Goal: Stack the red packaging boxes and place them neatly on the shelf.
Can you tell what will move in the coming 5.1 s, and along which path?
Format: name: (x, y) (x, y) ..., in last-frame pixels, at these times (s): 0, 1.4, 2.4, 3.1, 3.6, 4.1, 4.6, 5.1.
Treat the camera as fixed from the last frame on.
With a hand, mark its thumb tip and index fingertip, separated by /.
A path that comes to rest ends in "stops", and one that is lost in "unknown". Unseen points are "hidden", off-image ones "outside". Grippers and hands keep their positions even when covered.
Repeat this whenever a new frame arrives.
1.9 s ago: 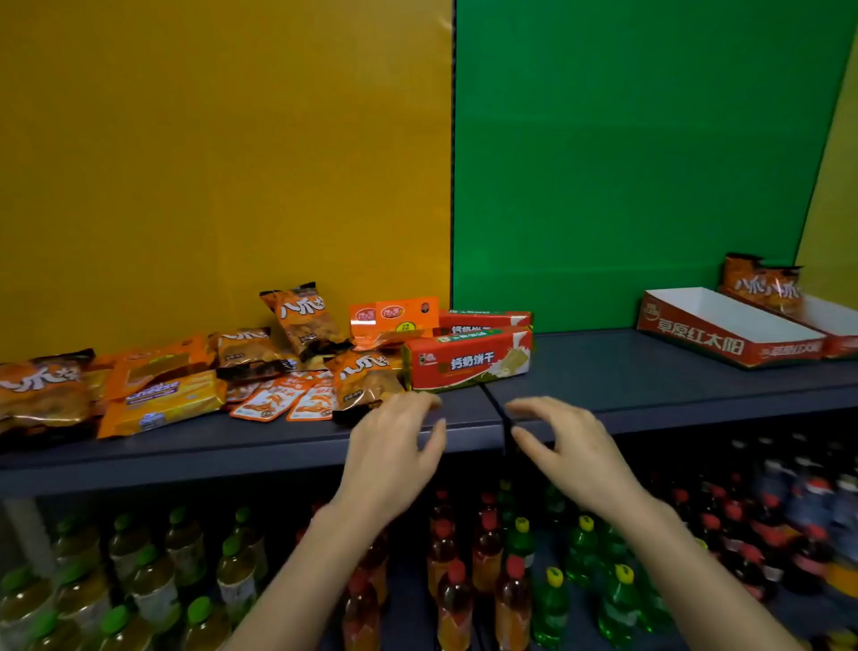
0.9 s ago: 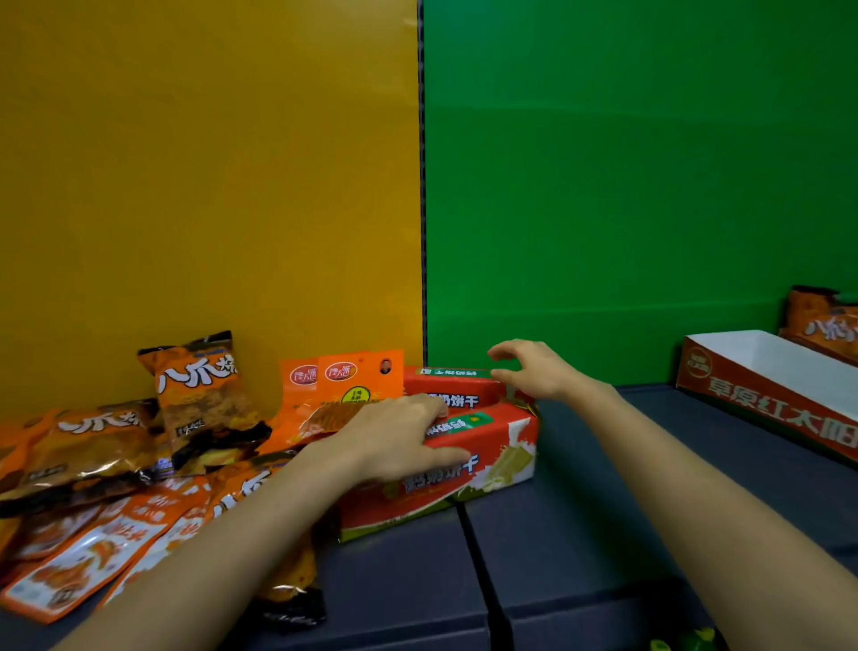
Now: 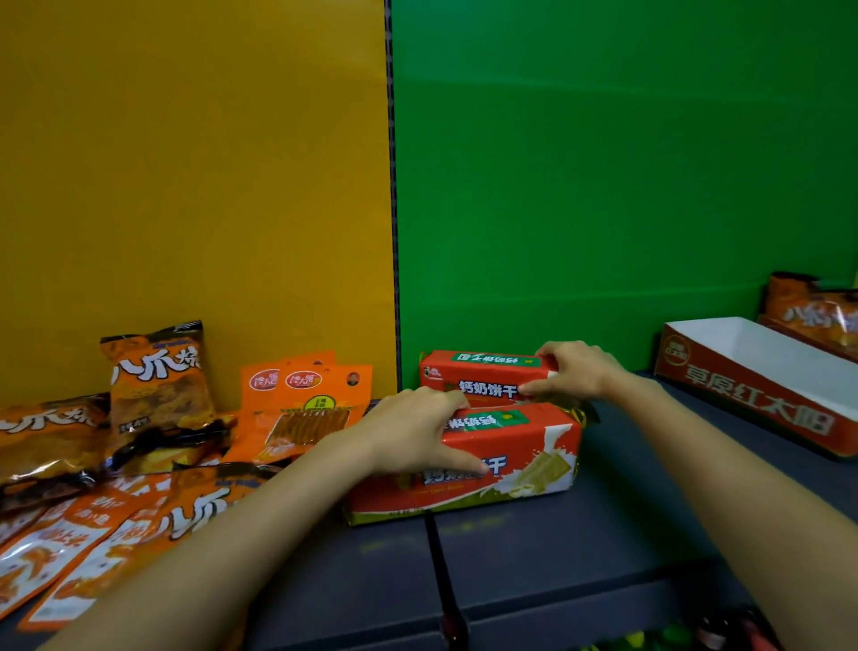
red biscuit box: (463, 463) outside outside outside outside outside outside outside
red biscuit box: (499, 381) outside outside outside outside outside outside outside
left hand: (496, 465)/(478, 407) outside outside outside outside outside outside outside
right hand: (513, 385)/(533, 360) outside outside outside outside outside outside outside

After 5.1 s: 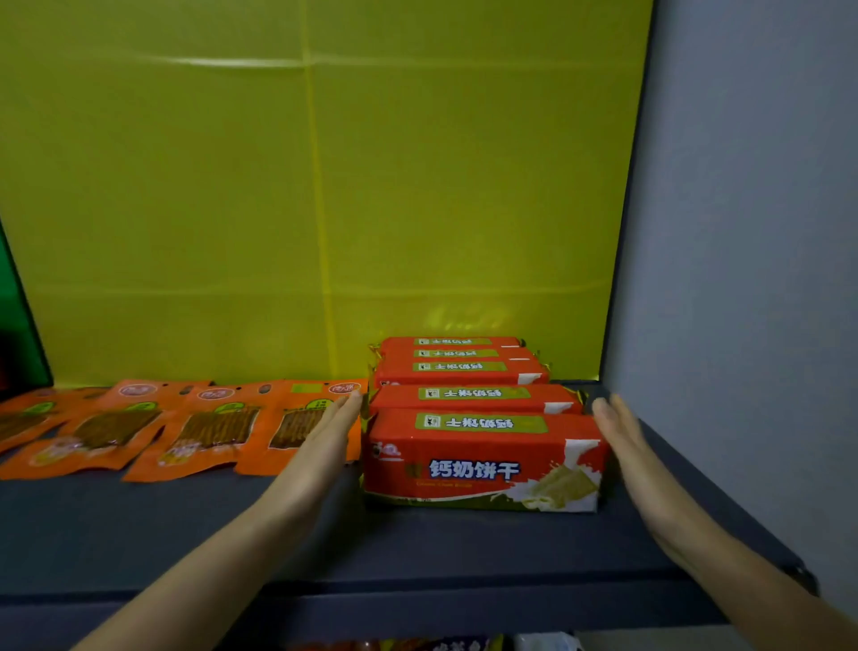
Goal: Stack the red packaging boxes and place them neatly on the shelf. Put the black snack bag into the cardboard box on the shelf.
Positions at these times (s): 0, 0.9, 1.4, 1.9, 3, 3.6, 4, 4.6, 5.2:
red biscuit box: (483, 463) (472, 439) (513, 440) stops
left hand: (338, 399)/(340, 402) (371, 375)/(362, 363) (185, 461)/(169, 468) outside outside unknown
right hand: (592, 394)/(592, 381) (550, 383)/(572, 353) (308, 441)/(297, 405) outside outside outside outside outside outside

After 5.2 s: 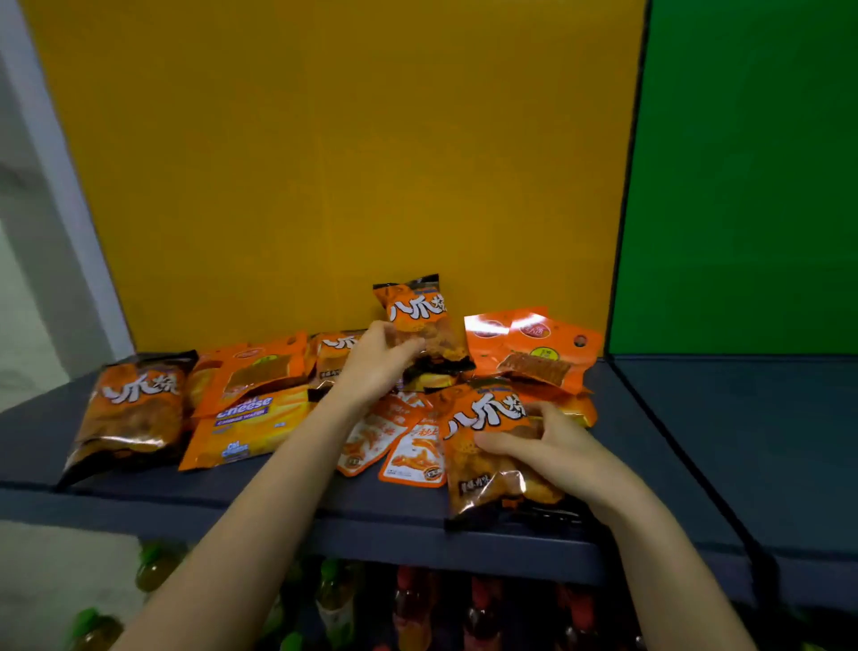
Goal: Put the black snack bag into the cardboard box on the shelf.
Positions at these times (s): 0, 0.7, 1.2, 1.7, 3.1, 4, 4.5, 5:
black and orange snack bag: (421, 323) (425, 323) (483, 259) outside outside outside outside outside
black and orange snack bag: (499, 450) (596, 353) (705, 356) outside outside outside outside outside
left hand: (427, 333)/(400, 323) (444, 324)/(423, 322) (513, 261)/(493, 249) outside outside outside outside outside
right hand: (467, 436)/(502, 407) (580, 351)/(615, 328) (685, 354)/(736, 332) outside outside outside outside outside

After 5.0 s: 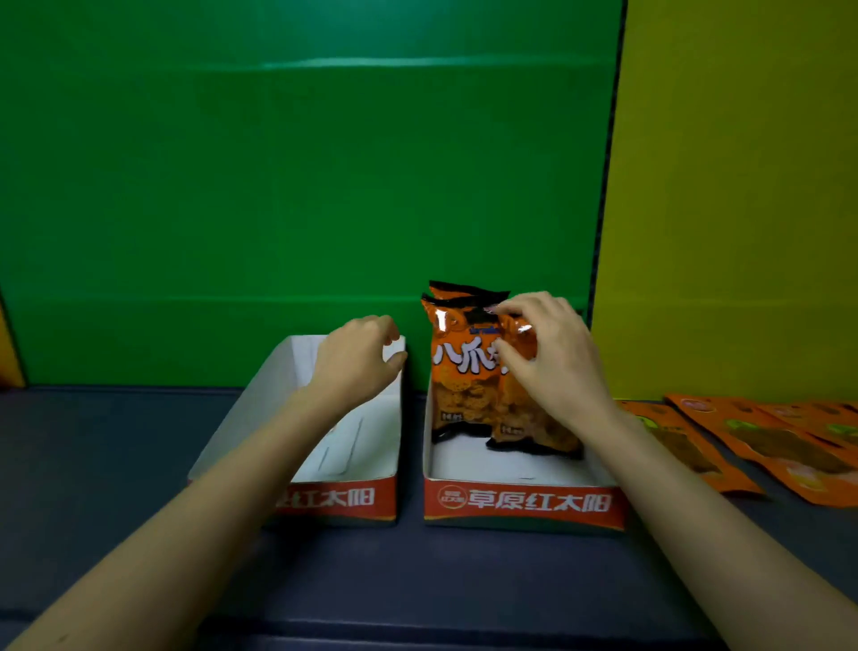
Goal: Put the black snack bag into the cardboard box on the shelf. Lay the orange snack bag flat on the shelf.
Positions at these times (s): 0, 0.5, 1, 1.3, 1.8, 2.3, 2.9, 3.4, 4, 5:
left hand: (404, 343)/(394, 325) (44, 396)/(37, 393) outside outside outside outside outside outside outside (279, 509)/(287, 512)
right hand: (497, 341)/(498, 306) (152, 398)/(155, 376) outside outside outside outside outside outside outside unknown

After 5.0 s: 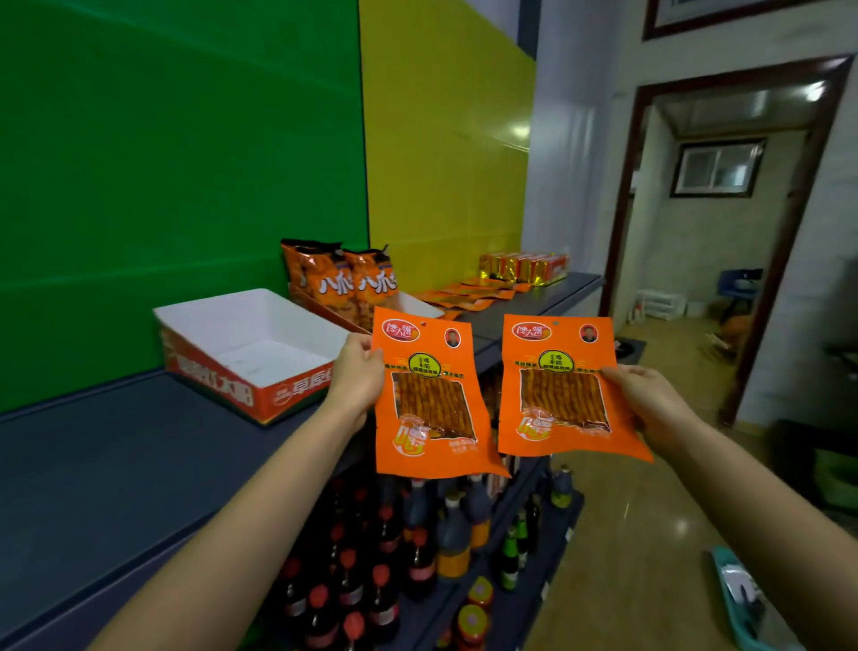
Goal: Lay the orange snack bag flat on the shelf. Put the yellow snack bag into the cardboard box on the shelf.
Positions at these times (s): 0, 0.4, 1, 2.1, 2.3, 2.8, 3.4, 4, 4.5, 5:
flat orange snack pouch: (563, 387) (581, 326) (548, 295) (485, 307) (487, 309) (503, 306) hidden hidden hidden hidden
flat orange snack pouch: (430, 395) (494, 349) (487, 323) (436, 332) (436, 333) (428, 326) (428, 326) hidden hidden hidden
left hand: (380, 338)/(381, 340) (458, 307)/(461, 307) (463, 288)/(464, 288) (429, 303)/(421, 301) (430, 305)/(420, 301) (447, 281)/(436, 286) (333, 388)/(312, 406) unknown
right hand: (602, 365)/(596, 376) (607, 307)/(602, 314) (563, 280)/(557, 284) (486, 288)/(482, 292) (488, 290)/(485, 292) (469, 283)/(461, 283) (379, 341)/(359, 342) outside unknown

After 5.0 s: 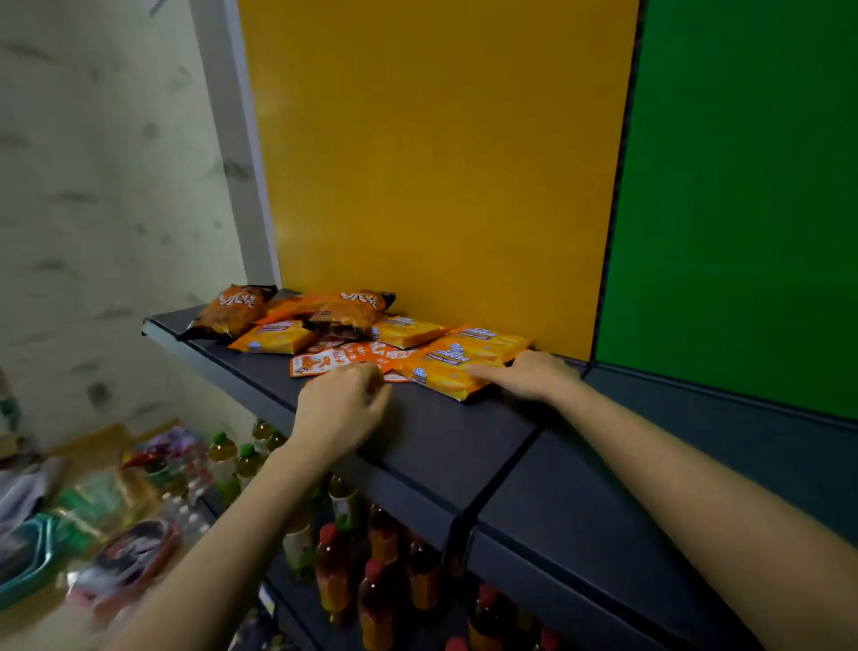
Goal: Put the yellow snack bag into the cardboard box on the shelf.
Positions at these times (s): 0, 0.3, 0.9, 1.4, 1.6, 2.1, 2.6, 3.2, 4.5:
yellow cheese wafer pack: (448, 369) (453, 370) (471, 366) (552, 382) (555, 381) (571, 390) (589, 391) outside hidden
yellow cheese wafer pack: (485, 344) (485, 344) (485, 344) (488, 348) (495, 352) (499, 361) (500, 342) (821, 403) outside
left hand: (392, 372)/(383, 371) (414, 341)/(407, 343) (457, 319)/(455, 317) (489, 330)/(466, 316) (501, 336)/(469, 319) (500, 349)/(483, 329) (495, 324)/(491, 322) (798, 372)/(785, 369) outside
right hand: (461, 363)/(512, 363) (443, 366)/(501, 361) (475, 363)/(537, 355) (568, 374)/(625, 373) (570, 374)/(627, 372) (587, 377)/(650, 381) (611, 379)/(650, 383) outside unknown

